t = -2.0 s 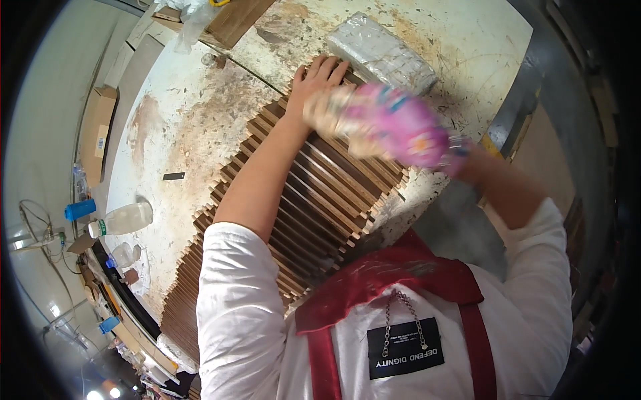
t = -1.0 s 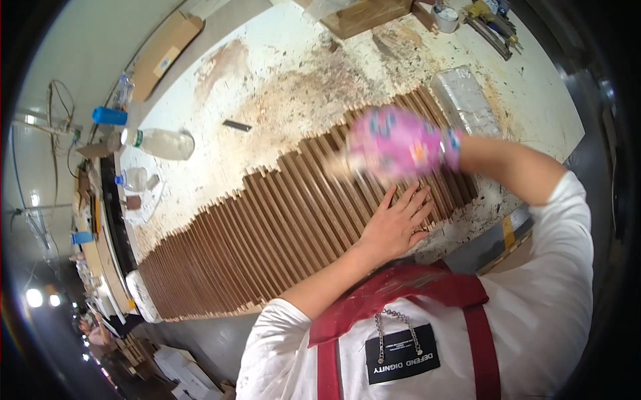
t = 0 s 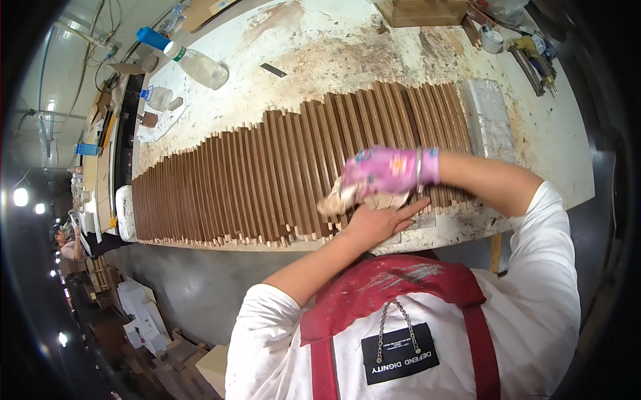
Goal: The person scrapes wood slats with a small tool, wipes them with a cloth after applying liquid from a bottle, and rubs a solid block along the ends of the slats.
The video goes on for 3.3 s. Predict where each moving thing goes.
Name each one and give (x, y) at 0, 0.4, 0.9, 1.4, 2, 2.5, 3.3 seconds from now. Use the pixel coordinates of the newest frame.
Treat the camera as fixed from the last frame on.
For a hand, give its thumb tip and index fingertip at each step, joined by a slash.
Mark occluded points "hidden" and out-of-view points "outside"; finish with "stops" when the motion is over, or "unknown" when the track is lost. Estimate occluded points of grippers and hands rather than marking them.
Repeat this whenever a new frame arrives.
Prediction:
stained cream cloth: (353, 195) (396, 123) (348, 147) (326, 142) (326, 157) (291, 80) (325, 131)
left hand: (411, 229)/(422, 200) (381, 108)/(384, 86) (385, 123)/(395, 91) (373, 122)/(387, 100) (324, 159)/(338, 120) (298, 79)/(300, 68) (295, 113)/(314, 87)
right hand: (350, 185)/(339, 170) (398, 116)/(392, 97) (355, 155)/(350, 131) (340, 165)/(330, 141) (341, 208)/(377, 173) (305, 197)/(337, 163) (315, 127)/(336, 109)

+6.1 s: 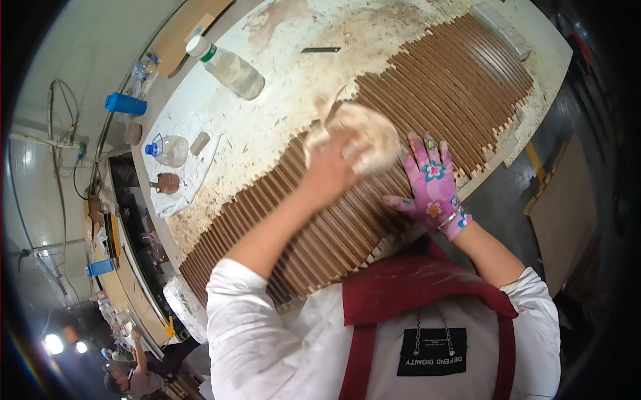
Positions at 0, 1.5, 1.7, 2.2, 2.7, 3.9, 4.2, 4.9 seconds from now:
stained cream cloth: (359, 135) (442, 214) (479, 233) (453, 240) (454, 240) (278, 202) (287, 206) (256, 231)
left hand: (360, 165)/(362, 141) (354, 127)/(356, 101) (350, 133)/(352, 106) (385, 231)/(383, 209) (381, 231)/(383, 221) (308, 240)/(321, 218) (313, 248)/(325, 228) (297, 257)/(273, 231)
right hand: (388, 200)/(405, 149) (441, 249)/(439, 238) (490, 241)/(484, 225) (467, 248)/(459, 232) (466, 245)/(457, 230) (365, 200)/(346, 177) (373, 260)/(351, 221) (406, 238)/(402, 194)

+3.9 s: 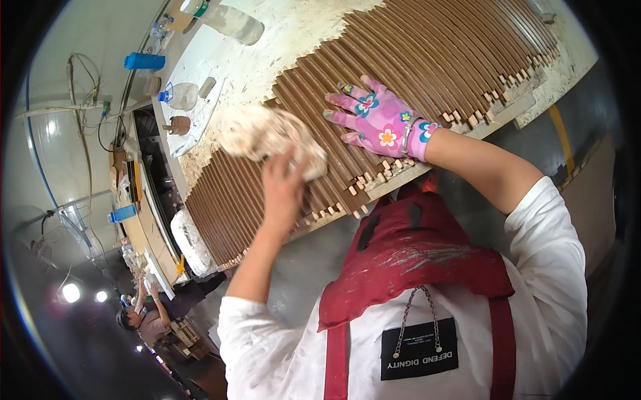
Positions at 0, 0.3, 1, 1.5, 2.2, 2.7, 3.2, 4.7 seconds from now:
stained cream cloth: (270, 138) (280, 143) (243, 164) (242, 175) stops
brown wood slat with dowels: (314, 148) (314, 148) (314, 148) (320, 117) (321, 103) (314, 96) (304, 121) (297, 109)
left hand: (294, 175)/(305, 153) (299, 185)/(309, 164) (271, 188)/(251, 161) (371, 163)/(357, 140) (337, 154)/(325, 138) (318, 141)/(298, 130) (309, 191)/(291, 170) (308, 185)/(310, 161)
right hand: (349, 137)/(332, 114) (347, 200)/(326, 155) (388, 182)/(384, 132) (390, 167)/(381, 134) (391, 176)/(385, 143) (380, 177)/(369, 145) (328, 142)/(323, 135) (328, 41)/(332, 42)

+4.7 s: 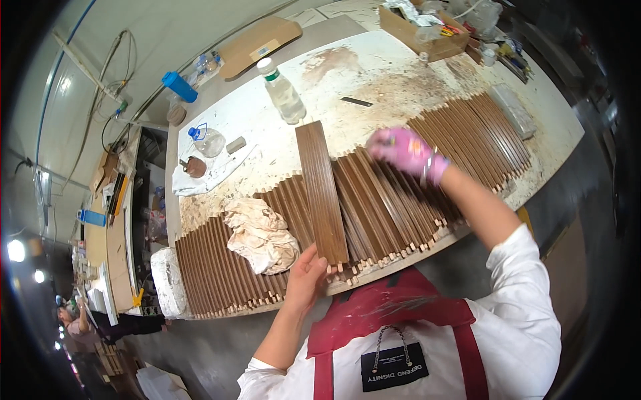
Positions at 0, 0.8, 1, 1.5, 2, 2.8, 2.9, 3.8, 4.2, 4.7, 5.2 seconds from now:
brown wood slat with dowels: (322, 194) (308, 233) (273, 256) (283, 251) (294, 246) (195, 313) (188, 318) (161, 288) (164, 283) (168, 272) (168, 272)
small metal scraper blade: (356, 101) (356, 101) (356, 101) (353, 98) (360, 101) (297, 175) (286, 204) (169, 299) stops
left hand: (325, 258)/(326, 240) (347, 285)/(338, 270) (319, 302)/(312, 293) unknown
right hand: (371, 150)/(370, 150) (363, 92)/(365, 92) (353, 101)/(355, 101) (359, 103)/(359, 100) (370, 103)/(367, 100) (316, 168)/(312, 165) (298, 192)/(298, 191) (175, 298)/(187, 293) (177, 297)/(182, 292) stops

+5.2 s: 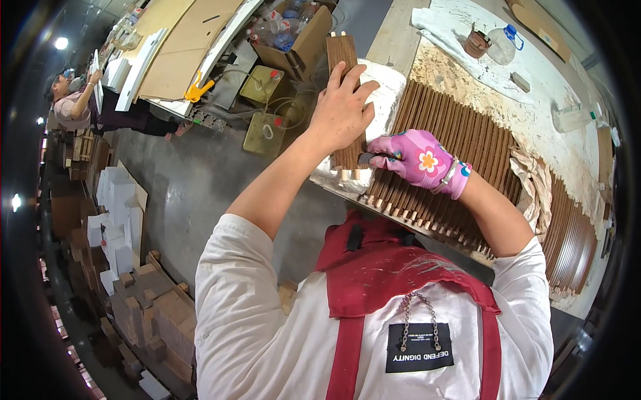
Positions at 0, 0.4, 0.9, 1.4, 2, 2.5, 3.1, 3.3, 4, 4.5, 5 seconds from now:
small metal scraper blade: (373, 158) (373, 158) (377, 170) (373, 162) (375, 169) (375, 163) (376, 171) (378, 161) (375, 156) (371, 168) (368, 166)
right hand: (375, 163)/(373, 153) (375, 163)/(373, 153) (379, 177)/(375, 165) (383, 168)/(363, 150) (383, 174)/(364, 161) (385, 168)/(365, 150) (381, 177)/(362, 163) (382, 167)/(365, 148) (383, 165)/(367, 146) (385, 170)/(362, 156) (384, 172)/(361, 158)

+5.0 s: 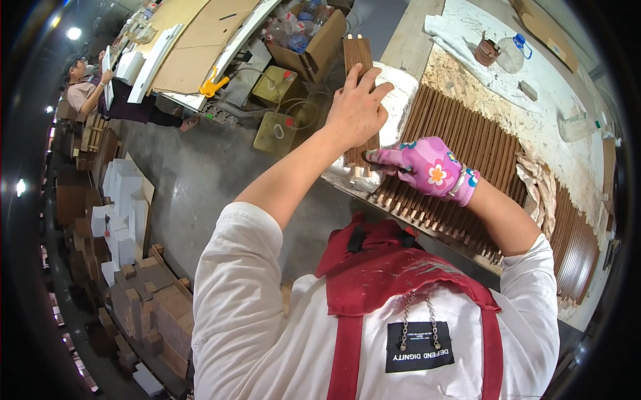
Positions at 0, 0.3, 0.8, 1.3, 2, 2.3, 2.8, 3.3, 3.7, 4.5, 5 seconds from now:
small metal scraper blade: (380, 165) (382, 157) (384, 153) (371, 159) stops
right hand: (394, 171)/(373, 157) (394, 166)/(375, 145) (399, 165)/(378, 143) (388, 166)/(364, 143) (387, 167)/(367, 142) (385, 168)/(363, 147) (386, 168)/(361, 147) (385, 164)/(360, 152) (386, 169)/(362, 148) (385, 170)/(358, 150) (388, 168)/(366, 146)

